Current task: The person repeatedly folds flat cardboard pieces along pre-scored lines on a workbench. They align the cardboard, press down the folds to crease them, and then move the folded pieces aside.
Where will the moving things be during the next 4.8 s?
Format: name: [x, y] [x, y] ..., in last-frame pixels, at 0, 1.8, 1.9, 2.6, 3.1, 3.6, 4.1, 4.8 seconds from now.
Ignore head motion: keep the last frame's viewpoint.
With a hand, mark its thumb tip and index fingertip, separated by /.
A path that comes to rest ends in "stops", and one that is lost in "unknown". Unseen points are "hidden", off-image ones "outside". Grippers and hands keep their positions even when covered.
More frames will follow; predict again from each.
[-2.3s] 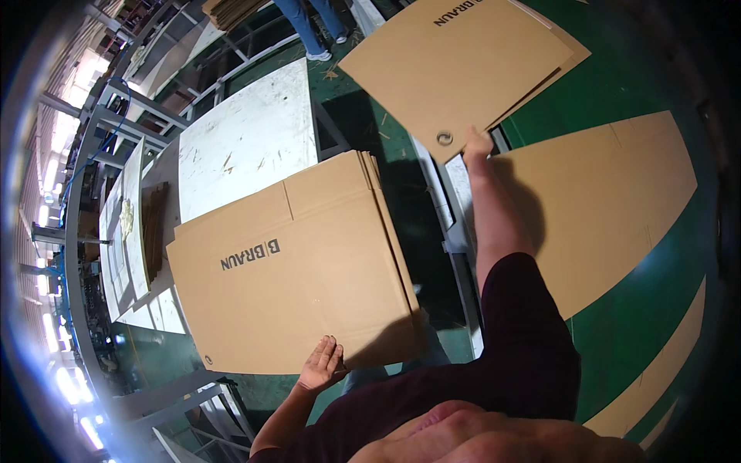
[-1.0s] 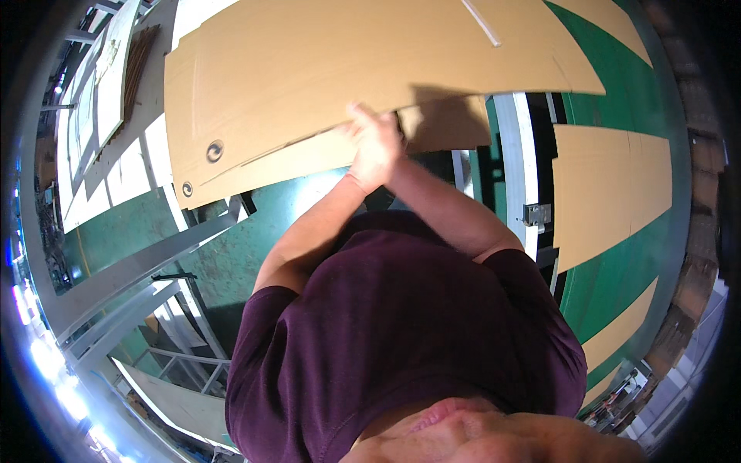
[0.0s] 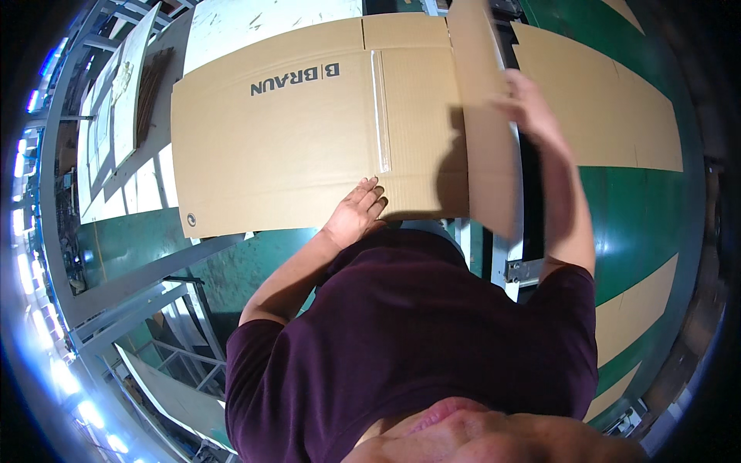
brown B. Braun cardboard sheet: [336, 127] [332, 154] [334, 153] [323, 127] [307, 133] stops
brown B. Braun cardboard sheet: [602, 106] [602, 106] [602, 106] [602, 106] [582, 31] [637, 22] [560, 46] [443, 86]
left hand: [380, 224]/[384, 199] [202, 143]/[197, 149] [287, 166]/[278, 145] [374, 225]/[381, 198] [365, 237]/[367, 213] [366, 224]/[370, 206] [367, 224]/[371, 200] [384, 218]/[384, 199]
right hand: [488, 103]/[492, 84] [432, 87]/[457, 85] [429, 89]/[457, 84] [456, 74]/[468, 76] [535, 60]/[540, 51] [631, 41]/[640, 38] [539, 108]/[539, 122] [429, 185]/[404, 173]

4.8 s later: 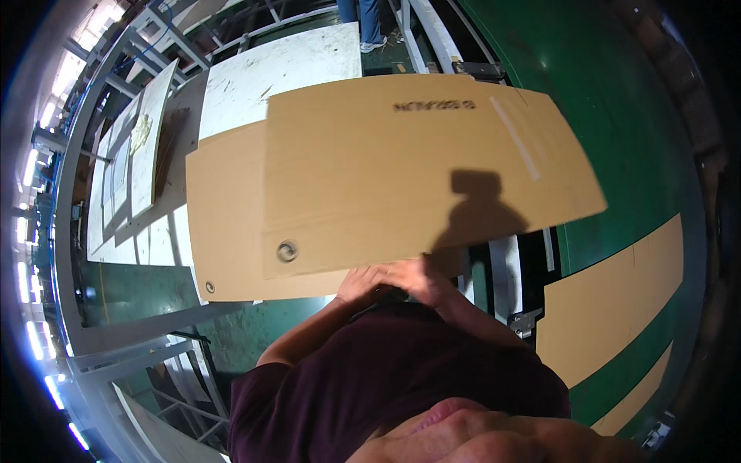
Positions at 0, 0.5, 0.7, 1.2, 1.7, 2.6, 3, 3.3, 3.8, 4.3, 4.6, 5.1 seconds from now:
brown B. Braun cardboard sheet: [428, 168] [336, 210] [338, 207] [361, 208] [324, 209] [328, 224] [358, 219] [358, 219] [358, 219] [358, 219] [358, 219] hidden
brown B. Braun cardboard sheet: [614, 301] [614, 301] [614, 301] [614, 301] [614, 301] [614, 301] [597, 304] [607, 300] [648, 354] [583, 315] [576, 272] [389, 211]
left hand: [388, 286]/[387, 269] [379, 303]/[379, 290] [355, 326]/[360, 319] [384, 286]/[389, 277] [386, 287]/[385, 281] [386, 287]/[391, 264] [366, 276]/[371, 256] [358, 258]/[367, 239] [381, 241]/[390, 226] [360, 260]/[369, 244] [373, 273]/[377, 254] [363, 263]/[383, 254]
right hand: [425, 253]/[402, 245] [378, 276]/[374, 267] [380, 298]/[370, 298] [530, 222]/[533, 209] [393, 242]/[388, 231] [426, 263]/[425, 255] [547, 363]/[558, 358] [547, 377]/[555, 371] [644, 438]/[644, 437] [543, 363]/[544, 356] [538, 314]/[544, 303] [469, 275]/[464, 262]

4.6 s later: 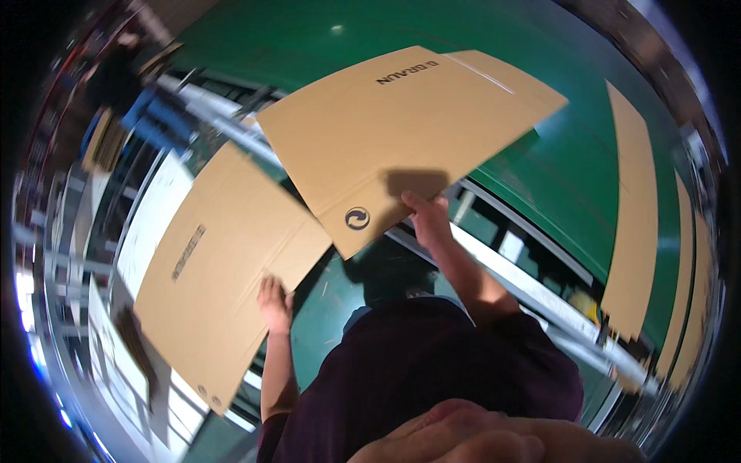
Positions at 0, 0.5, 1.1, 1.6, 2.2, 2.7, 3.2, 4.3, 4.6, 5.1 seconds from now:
brown B. Braun cardboard sheet: [399, 133] [236, 253] [220, 269] [232, 260] [211, 286] [218, 287] [211, 288] [221, 260] stops
brown B. Braun cardboard sheet: [633, 214] [633, 214] [633, 214] [633, 214] [633, 214] [633, 214] [633, 214] [420, 61] [382, 38] [322, 57]
left hand: [291, 295]/[277, 279] [270, 293]/[279, 276] [299, 344]/[293, 329] [293, 302]/[281, 292] [293, 299]/[274, 282] [300, 300]/[284, 281] [303, 299]/[287, 282] [284, 310]/[267, 291] stops
right hand: [405, 194]/[407, 182] [334, 228]/[327, 224] [293, 321]/[299, 328] [336, 147]/[326, 135] [258, 260]/[251, 256] [247, 167]/[261, 170] [252, 170]/[268, 171] [463, 167]/[454, 150] [403, 49]/[401, 35] [359, 135]/[376, 142]

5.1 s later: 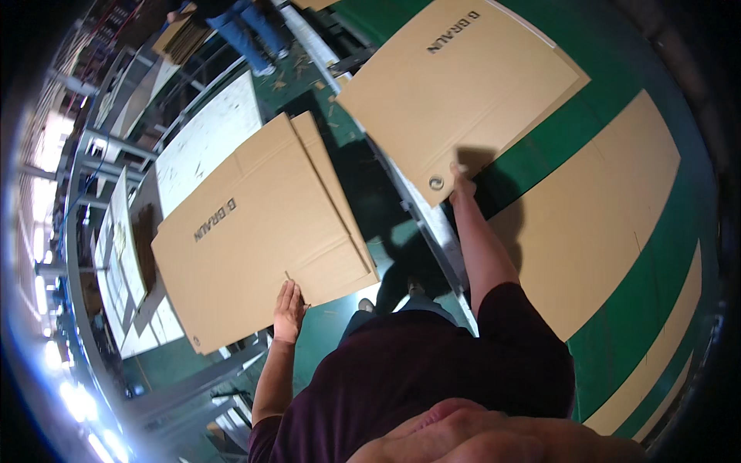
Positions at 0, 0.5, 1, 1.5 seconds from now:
brown B. Braun cardboard sheet: [457, 93] [278, 150] [211, 299] [193, 333]
left hand: [306, 306]/[298, 286] [311, 309]/[301, 287] [320, 305]/[313, 297] [319, 305]/[316, 292]
right hand: [450, 163]/[462, 174] [319, 209]/[324, 191] [302, 290]/[299, 282] [395, 256]/[396, 266]

